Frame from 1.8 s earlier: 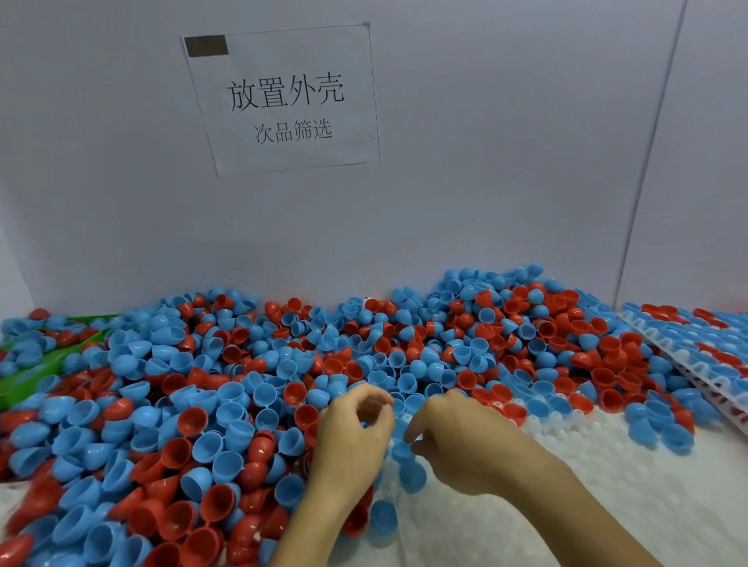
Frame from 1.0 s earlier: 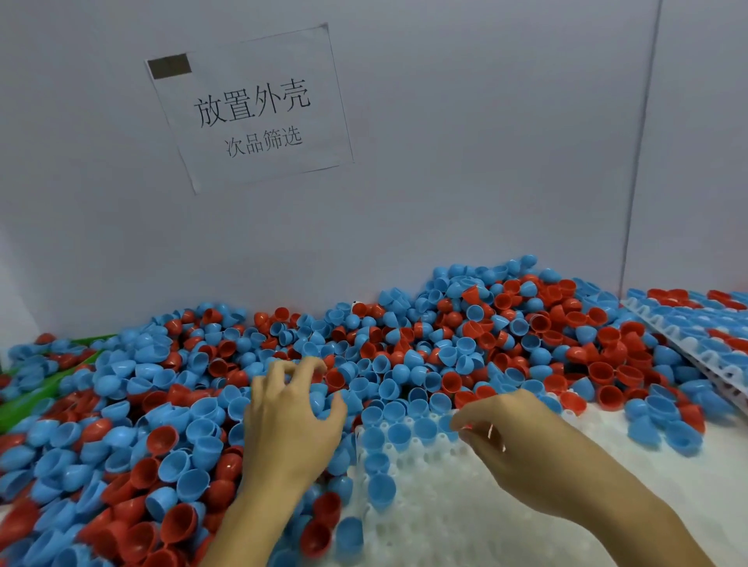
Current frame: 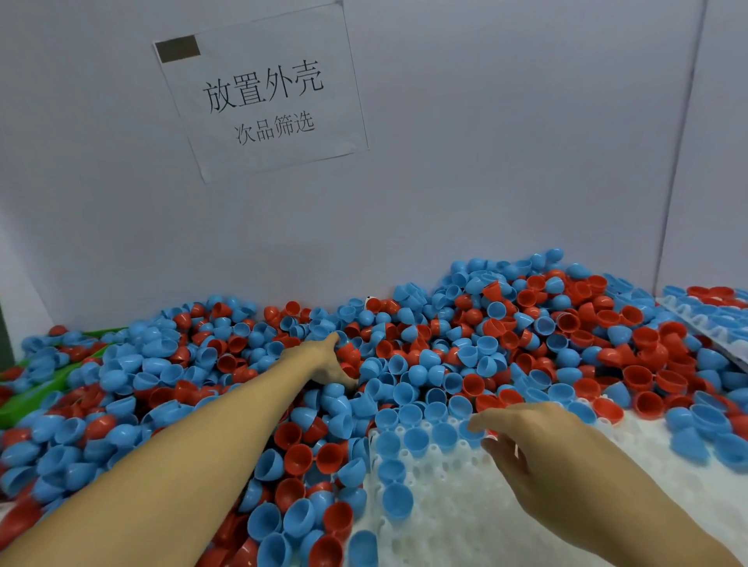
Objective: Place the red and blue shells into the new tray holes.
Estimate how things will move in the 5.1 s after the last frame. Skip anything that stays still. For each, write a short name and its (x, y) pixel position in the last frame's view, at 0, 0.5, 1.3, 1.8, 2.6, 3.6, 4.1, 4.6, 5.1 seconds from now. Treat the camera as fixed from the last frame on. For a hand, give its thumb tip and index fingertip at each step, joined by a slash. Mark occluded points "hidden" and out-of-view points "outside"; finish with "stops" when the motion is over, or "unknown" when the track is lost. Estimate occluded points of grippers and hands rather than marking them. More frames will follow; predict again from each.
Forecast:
handful of red and blue shells: hidden (323, 335) (318, 393) (315, 458) (325, 463) (311, 441) (308, 441) (309, 442) (312, 458)
blue shell: hidden hidden hidden (348, 409) (409, 423) (365, 352) (350, 90) hidden hidden
left hand: (356, 386)/(331, 336) (330, 347)/(320, 319) (323, 351)/(311, 350) (334, 433)/(329, 388) (352, 438)/(336, 391) (319, 417)/(300, 380) (312, 416)/(289, 378) (316, 416)/(301, 383) (336, 427)/(318, 385)
right hand: (474, 432)/(451, 409) (478, 427)/(454, 406) (463, 437)/(440, 424) (409, 461)/(386, 433) (401, 444)/(390, 420) (356, 357)/(345, 317) (288, 89)/(347, 90) (289, 364)/(287, 329) (330, 421)/(327, 390)

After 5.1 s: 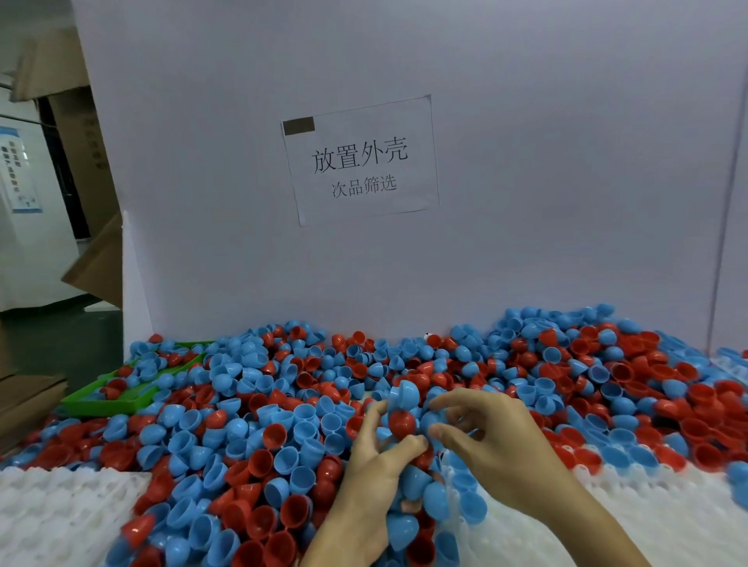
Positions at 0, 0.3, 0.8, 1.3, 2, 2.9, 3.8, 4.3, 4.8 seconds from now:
handful of red and blue shells: (410, 458) (411, 451) (398, 445) (405, 448) (410, 451) (401, 448) (399, 444) (401, 446) (384, 442)
blue shell: (431, 423) (438, 424) (441, 425) (432, 439) (440, 440) (507, 426) (501, 505) hidden hidden
left hand: (429, 435)/(416, 397) (424, 430)/(408, 392) (406, 431)/(390, 397) (412, 430)/(396, 393) (425, 433)/(406, 390) (417, 434)/(404, 398) (413, 431)/(397, 393) (416, 429)/(402, 396) (396, 420)/(377, 393)
right hand: (428, 427)/(424, 402) (431, 435)/(430, 416) (436, 435)/(436, 426) (435, 419)/(420, 432) (443, 447)/(445, 432) (506, 422)/(502, 407) (503, 488)/(484, 473) (428, 444)/(425, 440) (422, 474)/(419, 462)

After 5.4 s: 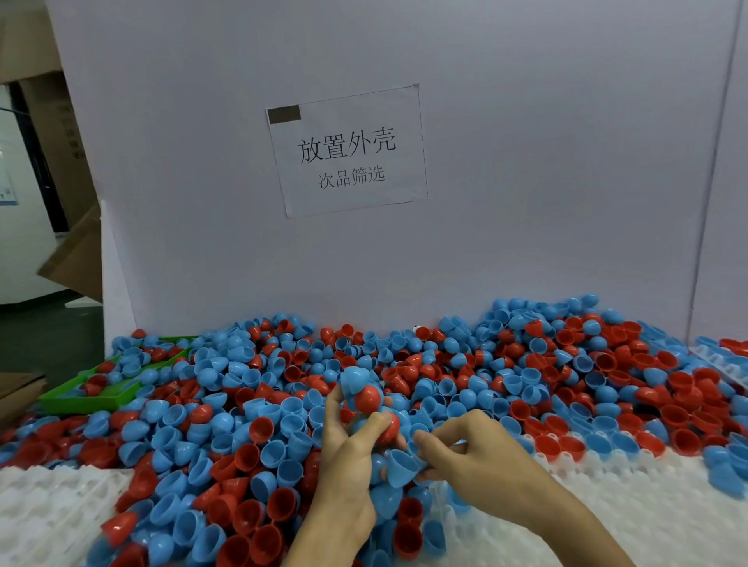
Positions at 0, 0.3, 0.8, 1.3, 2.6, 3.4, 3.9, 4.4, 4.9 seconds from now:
handful of red and blue shells: (376, 429) (377, 428) (375, 427) (376, 430) (406, 433) (395, 434) (400, 440) (394, 441) (393, 442)
blue shell: (403, 466) (407, 476) (409, 468) (517, 458) hidden hidden hidden hidden (518, 494)
blue shell: hidden hidden hidden hidden (438, 404) (430, 419) (445, 450) (433, 446) (515, 419)
left hand: (394, 412)/(372, 380) (395, 413)/(376, 380) (388, 413)/(369, 381) (391, 415)/(370, 383) (434, 447)/(419, 394) (418, 433)/(397, 386) (420, 432)/(402, 389) (411, 427)/(393, 388) (411, 425)/(394, 388)
right hand: (406, 431)/(411, 469) (403, 474)/(409, 470) (413, 463)/(407, 447) (516, 453)/(501, 435) (424, 408)/(419, 388) (451, 408)/(443, 402) (442, 411)/(441, 413) (436, 443)/(414, 414) (505, 411)/(504, 393)

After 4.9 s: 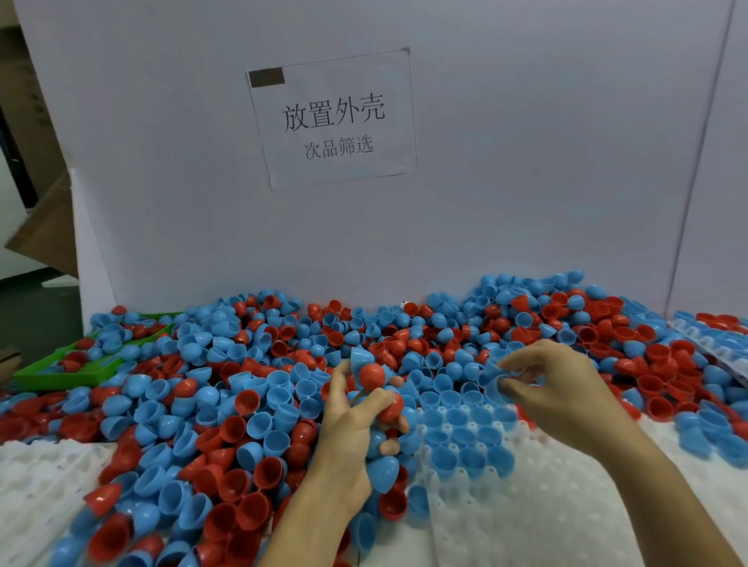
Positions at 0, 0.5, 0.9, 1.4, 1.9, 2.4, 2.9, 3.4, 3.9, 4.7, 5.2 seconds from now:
handful of red and blue shells: (380, 412) (381, 411) (383, 411) (396, 408) (396, 406) (394, 408) (392, 409) (390, 408) (387, 413) (387, 412) (387, 438)
blue shell: (500, 388) (529, 457) stops
blue shell: hidden hidden hidden (410, 373) (430, 371) (431, 398) (507, 364) (557, 454) (553, 451) (563, 459) (563, 459)
red shell: hidden hidden hidden hidden (406, 391) (403, 395) (401, 388) (394, 385) (380, 379) (431, 377) (440, 377)
red shell: hidden hidden hidden hidden hidden hidden hidden hidden hidden (416, 409) (408, 388)
left hand: (398, 395)/(381, 359) (400, 396)/(382, 359) (400, 397)/(383, 360) (428, 414)/(417, 372) (423, 413)/(408, 358) (418, 418)/(419, 372) (417, 412)/(403, 360) (413, 408)/(405, 375) (405, 402)/(395, 376) (421, 384)/(403, 370) (395, 375)/(404, 368)
right hand: (491, 381)/(489, 364) (524, 441)/(508, 431) (509, 414)/(498, 413) (401, 378)/(412, 368) (427, 363)/(429, 371) (419, 397)/(416, 377) (500, 361)/(498, 351) (555, 449)/(540, 437) (558, 446)/(536, 435) (429, 372)/(422, 360) (438, 373)/(426, 366)

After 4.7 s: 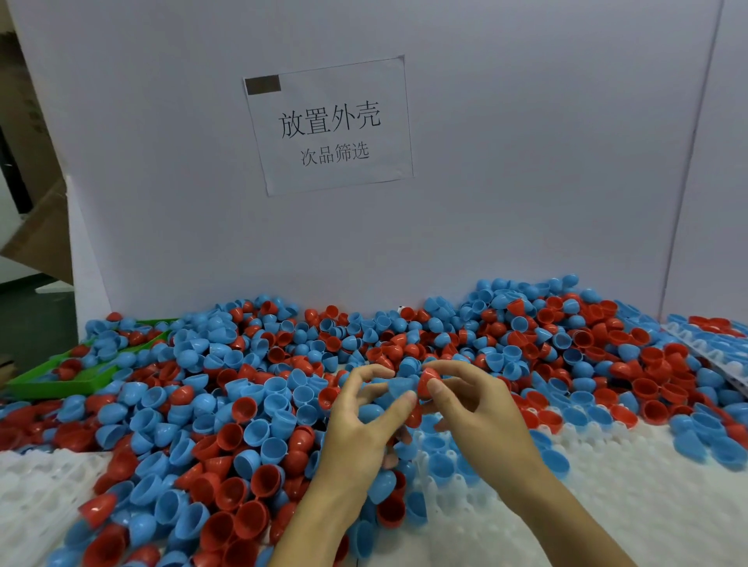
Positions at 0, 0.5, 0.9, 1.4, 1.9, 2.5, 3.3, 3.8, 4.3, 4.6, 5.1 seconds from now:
handful of red and blue shells: (385, 419) (384, 444) (382, 435) (391, 423) (382, 442) (377, 438) (402, 424) (406, 426) (402, 468) (383, 441) (371, 431)
red shell: (428, 383) (437, 383) (440, 387) (442, 392) (569, 403) (564, 435) stops
red shell: (413, 415) (405, 395) (412, 394) (429, 412) (584, 428) (583, 462) stops
blue shell: hidden hidden hidden hidden hidden hidden hidden (434, 401) (461, 382) (567, 377) (607, 456)
left hand: (418, 390)/(400, 376) (392, 381)/(401, 374) (426, 399)/(420, 383) (449, 430)/(433, 388) (399, 395)/(403, 384) (377, 397)/(392, 382) (439, 424)/(412, 363) (464, 435)/(432, 370) (426, 412)/(440, 385) (375, 425)/(399, 385) (359, 387)/(370, 385)
right hand: (426, 377)/(419, 366) (435, 378)/(423, 372) (438, 387)/(426, 380) (430, 397)/(433, 394) (580, 409)/(566, 413) (576, 441)/(553, 432) (414, 399)/(408, 385) (444, 407)/(425, 391) (463, 383)/(458, 390) (561, 379)/(556, 373) (609, 451)/(584, 436)

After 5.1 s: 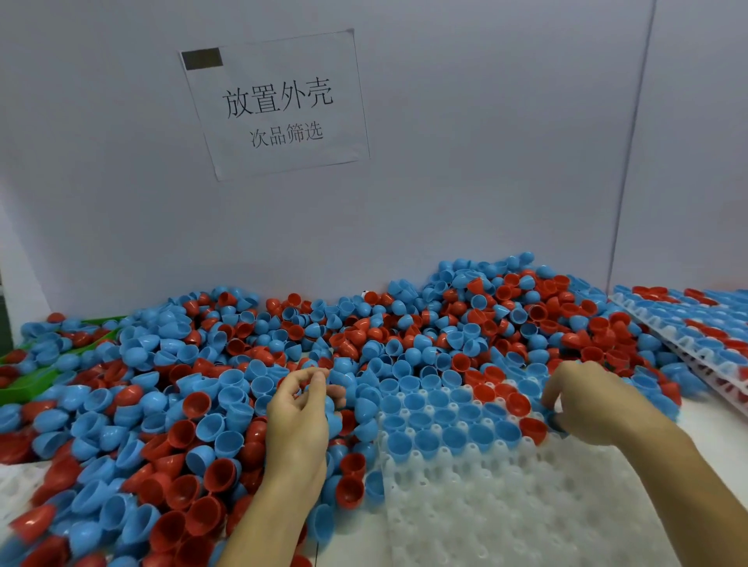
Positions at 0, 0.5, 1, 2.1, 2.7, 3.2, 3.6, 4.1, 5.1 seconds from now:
handful of red and blue shells: (331, 416) (357, 418) hidden hidden hidden hidden hidden hidden hidden
blue shell: hidden (360, 419) (401, 403) (581, 416) hidden hidden hidden hidden hidden
left hand: (317, 373)/(328, 370) (340, 415)/(352, 381) (404, 405)/(385, 377) (393, 387)/(384, 374) (381, 383)/(381, 374) (379, 379)/(379, 375) (379, 378)/(380, 375) (381, 381)/(382, 377) (304, 398)/(314, 344)
right hand: (559, 416)/(537, 404) (555, 383)/(525, 363) (405, 415)/(381, 400) (577, 413)/(556, 401) (522, 414)/(501, 401) (511, 409)/(501, 402) (508, 412)/(486, 394) (523, 399)/(509, 391) (519, 385)/(506, 377)

